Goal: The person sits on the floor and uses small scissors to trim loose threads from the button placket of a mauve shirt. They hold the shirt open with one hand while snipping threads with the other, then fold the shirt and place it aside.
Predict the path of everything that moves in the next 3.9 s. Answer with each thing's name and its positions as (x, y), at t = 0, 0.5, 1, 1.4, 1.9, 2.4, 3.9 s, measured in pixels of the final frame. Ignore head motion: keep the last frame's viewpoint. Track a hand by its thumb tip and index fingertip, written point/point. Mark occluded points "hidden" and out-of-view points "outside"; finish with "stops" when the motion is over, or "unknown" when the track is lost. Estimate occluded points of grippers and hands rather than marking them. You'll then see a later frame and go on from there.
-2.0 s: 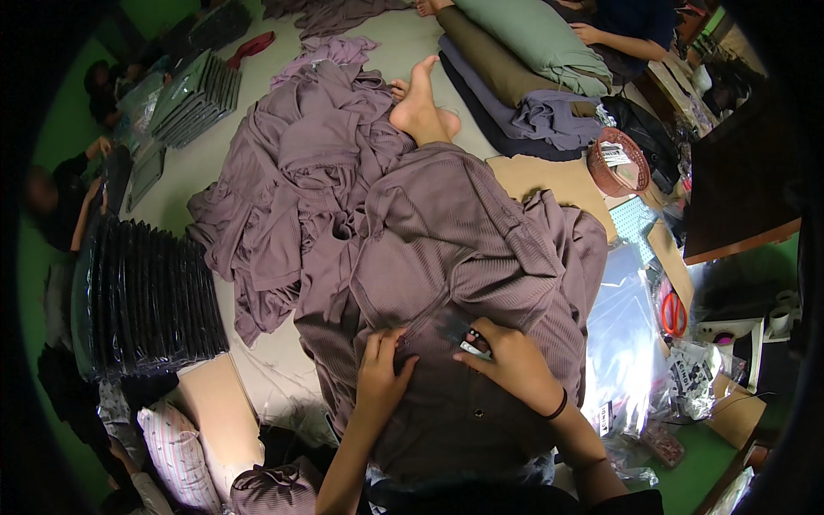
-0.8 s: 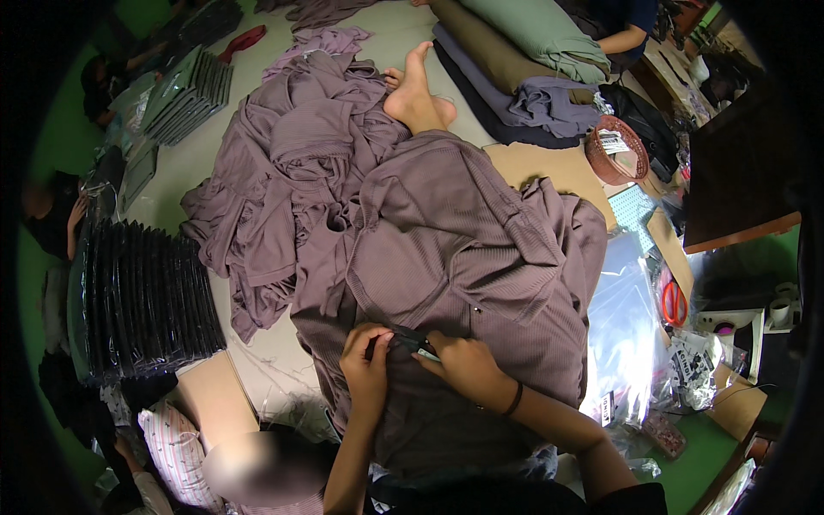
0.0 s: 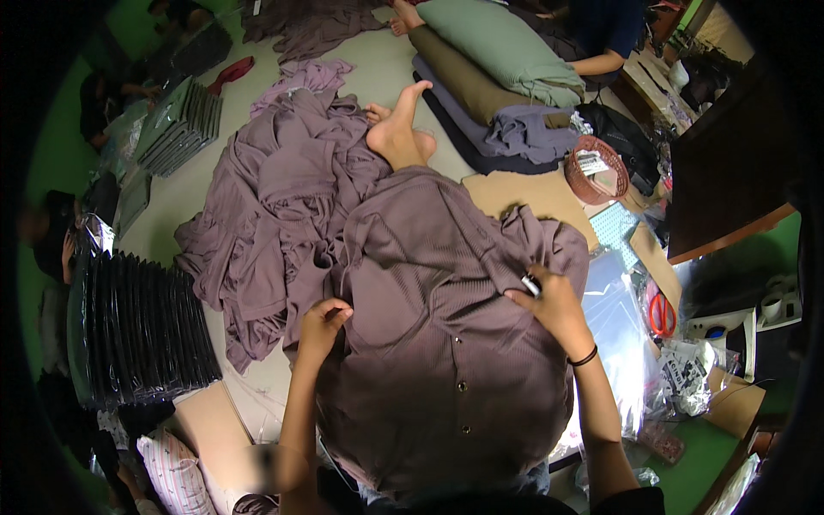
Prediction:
mauve buttoned shirts: (444, 335) (445, 324) (445, 324) (450, 345) (460, 365) (461, 358) (461, 355)
small black thread snips: (530, 283) (559, 180) (581, 352) (598, 368) stops
left hand: (349, 313)/(345, 311) (301, 200)/(307, 202) (305, 414)/(279, 382) (375, 470)/(391, 444) (353, 455)/(340, 447) (323, 404)/(309, 388) (344, 438)/(341, 418)
right hand: (517, 291)/(531, 270) (548, 185)/(539, 187) (585, 374)/(598, 350) (516, 471)/(507, 449) (550, 428)/(549, 415) (546, 373)/(549, 360) (544, 436)/(534, 438)

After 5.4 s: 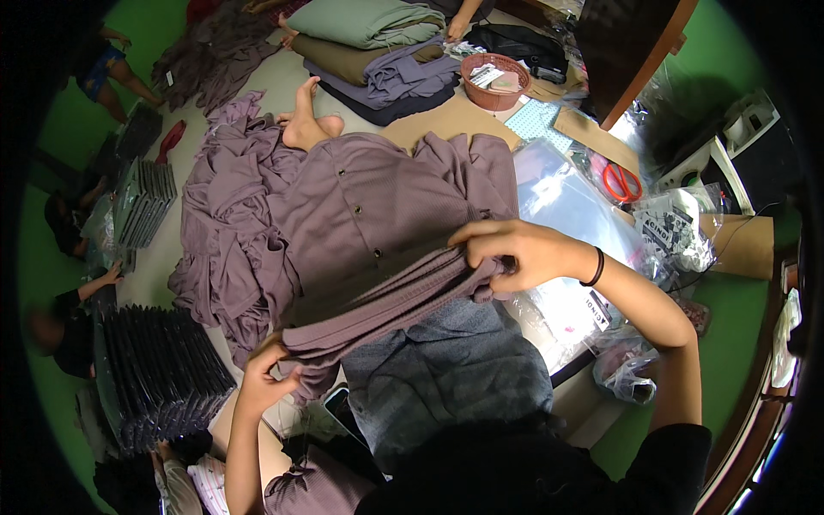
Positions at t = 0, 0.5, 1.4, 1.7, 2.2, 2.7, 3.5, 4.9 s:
mauve buttoned shirts: (380, 251) (396, 271) (261, 71) (226, 19) (380, 254) (392, 256) (377, 253) (223, 216)
left hand: (300, 373)/(291, 361) (372, 424)/(354, 400) (94, 130)/(102, 80) unknown
right hand: (493, 284)/(478, 264) (520, 366)/(500, 325) outside unknown

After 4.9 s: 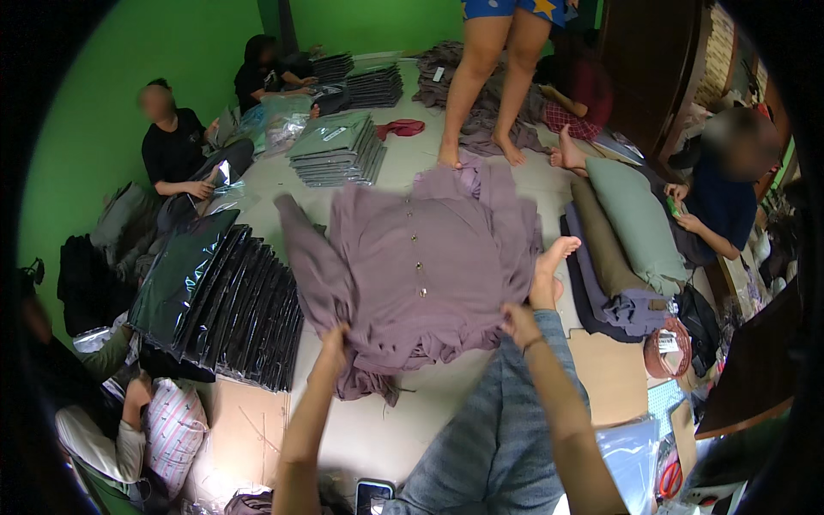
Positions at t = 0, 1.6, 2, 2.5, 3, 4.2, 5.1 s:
mauve buttoned shirts: (418, 270) (418, 304) stops
clump of loose thread scraps: (330, 489) (301, 451) (311, 456) (317, 464) (304, 459) (301, 459) (306, 448)
left hand: (348, 322)/(350, 317) (328, 443)/(304, 442) (362, 458)/(333, 446) (339, 480)/(322, 472) (301, 466)/(280, 454) (210, 448)/(212, 454) (303, 453)/(285, 434)
right hand: (503, 307)/(508, 303) (617, 444)/(620, 420) (696, 484)/(701, 467) (686, 431)/(681, 421) (638, 357)/(630, 355) (645, 354)/(635, 352) (643, 357)/(632, 364)

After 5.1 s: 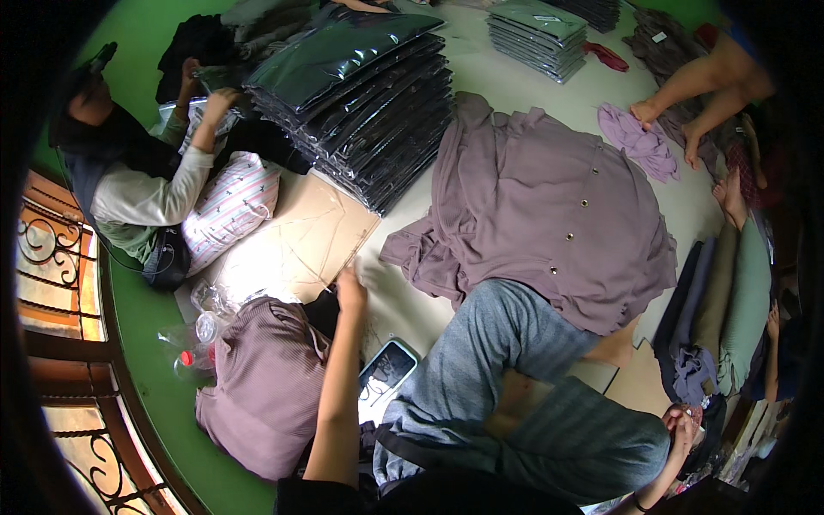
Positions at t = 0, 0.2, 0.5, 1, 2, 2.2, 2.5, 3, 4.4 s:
clump of loose thread scraps: (359, 283) (363, 299) (412, 347) (407, 332) hidden hidden hidden (415, 383) (415, 383)
left hand: (352, 286)/(346, 259) (379, 321)/(376, 301) (402, 361)/(412, 349) (426, 357)/(411, 335) (432, 402)/(436, 376) (451, 388)/(458, 361) (455, 367)/(463, 343) (482, 370)/(482, 337) (465, 347)/(465, 326)
right hand: (683, 418)/(672, 416) (687, 420)/(678, 415) (687, 416)/(680, 412) (692, 424)/(685, 409) (692, 445)/(685, 435) (691, 453)/(684, 443) (689, 465)/(686, 450) (685, 472)/(680, 457) (678, 486)/(676, 468)

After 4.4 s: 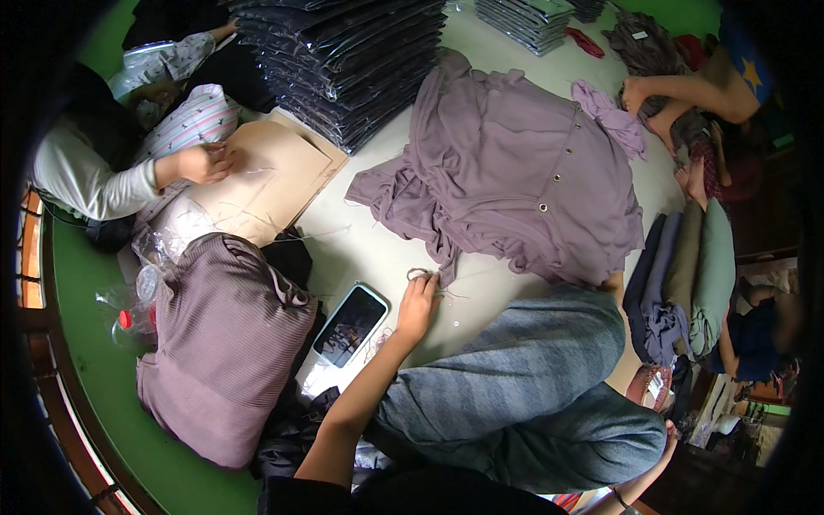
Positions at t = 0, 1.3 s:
left hand: (437, 299)/(437, 276) (372, 363)/(376, 340)

